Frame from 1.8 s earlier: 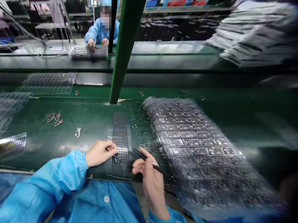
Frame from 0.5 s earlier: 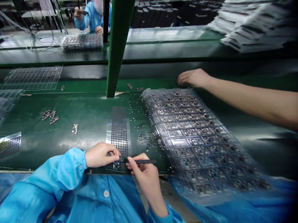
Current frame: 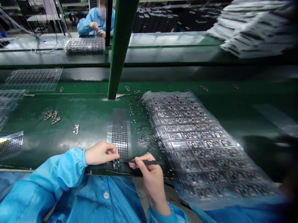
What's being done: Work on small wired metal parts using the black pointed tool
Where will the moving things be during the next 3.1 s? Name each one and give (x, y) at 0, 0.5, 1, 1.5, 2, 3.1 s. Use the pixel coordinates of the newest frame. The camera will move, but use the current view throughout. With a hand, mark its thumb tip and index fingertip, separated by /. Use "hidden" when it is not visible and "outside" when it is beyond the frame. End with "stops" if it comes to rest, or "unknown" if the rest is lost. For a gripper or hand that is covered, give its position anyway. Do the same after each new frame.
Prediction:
black pointed tweezers: (145, 162) (136, 158) (137, 159) (136, 158) (136, 158) (133, 158)
small wired metal part: (116, 164) (113, 160) (114, 160) (114, 159) (114, 159) (115, 155)
right hand: (135, 156)/(136, 161) (128, 153)/(130, 157) (128, 153)/(129, 157) (128, 153)/(129, 158) (128, 153)/(129, 158) (119, 154)/(120, 154)

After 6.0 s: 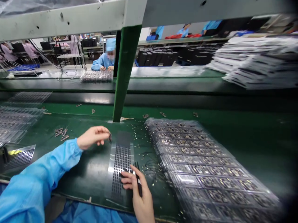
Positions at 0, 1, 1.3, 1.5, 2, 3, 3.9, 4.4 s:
black pointed tweezers: (138, 180) (131, 179) (132, 179) (133, 179) (135, 182) (142, 202) (145, 200) (143, 199)
small wired metal part: (110, 138) (115, 182) (117, 181) (117, 183) (117, 181) (115, 196) (118, 198) (119, 198)
left hand: (111, 135)/(109, 135) (120, 175)/(120, 175) (118, 173)/(118, 173) (118, 175)/(118, 175) (119, 172)/(117, 174) (121, 191)/(115, 192) (124, 191)/(119, 192) (124, 191)/(118, 192)
right hand: (133, 175)/(130, 166) (116, 179)/(122, 178) (118, 178)/(124, 178) (120, 178)/(124, 178) (126, 177)/(127, 174) (133, 193)/(133, 197) (133, 191)/(137, 199) (133, 190)/(137, 200)

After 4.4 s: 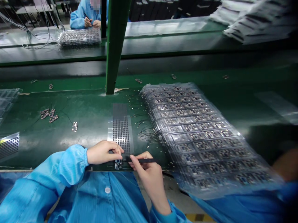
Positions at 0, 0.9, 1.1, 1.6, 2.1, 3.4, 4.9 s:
black pointed tweezers: (140, 160) (147, 161) (143, 155) (137, 152) (135, 150) stops
small wired metal part: (118, 164) (118, 164) (116, 157) (114, 156) (114, 156) (114, 156) (115, 154)
left hand: (123, 158)/(117, 160) (123, 157)/(117, 159) (121, 150)/(116, 151) (117, 147)/(114, 150) (117, 148)/(114, 151) (117, 150)/(114, 150) (118, 146)/(117, 148)
right hand: (131, 155)/(134, 162) (136, 155)/(139, 161) (134, 150)/(136, 154) (128, 146)/(130, 151) (126, 145)/(129, 150) (125, 145)/(129, 150) (121, 147)/(124, 144)

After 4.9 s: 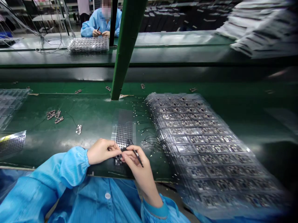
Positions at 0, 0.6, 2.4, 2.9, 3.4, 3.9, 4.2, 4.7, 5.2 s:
black pointed tweezers: (137, 156) (133, 154) hidden (137, 153) (134, 155) (134, 153) (134, 154) (134, 155) (144, 152)
small wired metal part: (118, 160) (118, 160) (56, 81) stops
small wired metal part: (78, 91) (78, 91) (64, 70) (123, 154) (120, 157) (118, 157) (117, 157) (112, 159) (111, 156)
left hand: (121, 152)/(120, 154) (121, 153)/(121, 155) (65, 78)/(66, 78) (121, 152)/(118, 150) (120, 149)/(120, 149) (119, 150)/(120, 151) (120, 151)/(119, 151) (119, 152)/(119, 152) (117, 148)/(117, 150)

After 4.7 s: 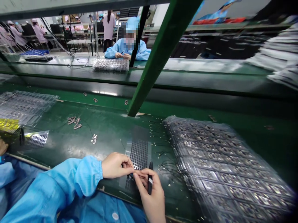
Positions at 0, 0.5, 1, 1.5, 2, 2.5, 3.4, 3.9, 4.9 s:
black pointed tweezers: (150, 178) (162, 178) (169, 203) (169, 202) (168, 201) (177, 206) (167, 203) (164, 191) (159, 186)
small wired metal part: (132, 176) (129, 172) (137, 193) (137, 193) (138, 192) (138, 193) (137, 193) (132, 184) (132, 184)
left hand: (133, 170)/(133, 170) (131, 165)/(131, 168) (140, 188)/(138, 190) (140, 186)/(138, 188) (141, 187)/(138, 189) (141, 186)/(137, 188) (140, 187)/(137, 188) (137, 178)/(133, 178) (136, 177)/(133, 178)
right hand: (135, 173)/(140, 173) (167, 177)/(154, 167) (156, 192)/(156, 196) (153, 191)/(158, 198) (154, 191)/(157, 199) (160, 193)/(163, 201) (154, 192)/(157, 199) (153, 181)/(156, 187) (149, 177)/(152, 184)

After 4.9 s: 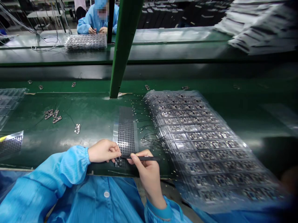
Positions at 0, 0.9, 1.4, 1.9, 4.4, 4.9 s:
black pointed tweezers: (141, 158) (141, 159) (143, 158) (135, 154) hidden (137, 155)
small wired metal part: (118, 162) (118, 162) (119, 158) (121, 161) (37, 82) (37, 82)
small wired metal part: (77, 128) (77, 128) (77, 128) (77, 128) (77, 132) (105, 130)
left hand: (121, 155)/(119, 156) (122, 156)/(119, 156) (119, 152)/(119, 153) (121, 156)/(123, 156) (78, 136)/(81, 127) (106, 133)/(107, 129)
right hand: (131, 153)/(135, 158) (131, 153)/(135, 157) (138, 152)/(134, 150) (123, 155)/(126, 150) unknown

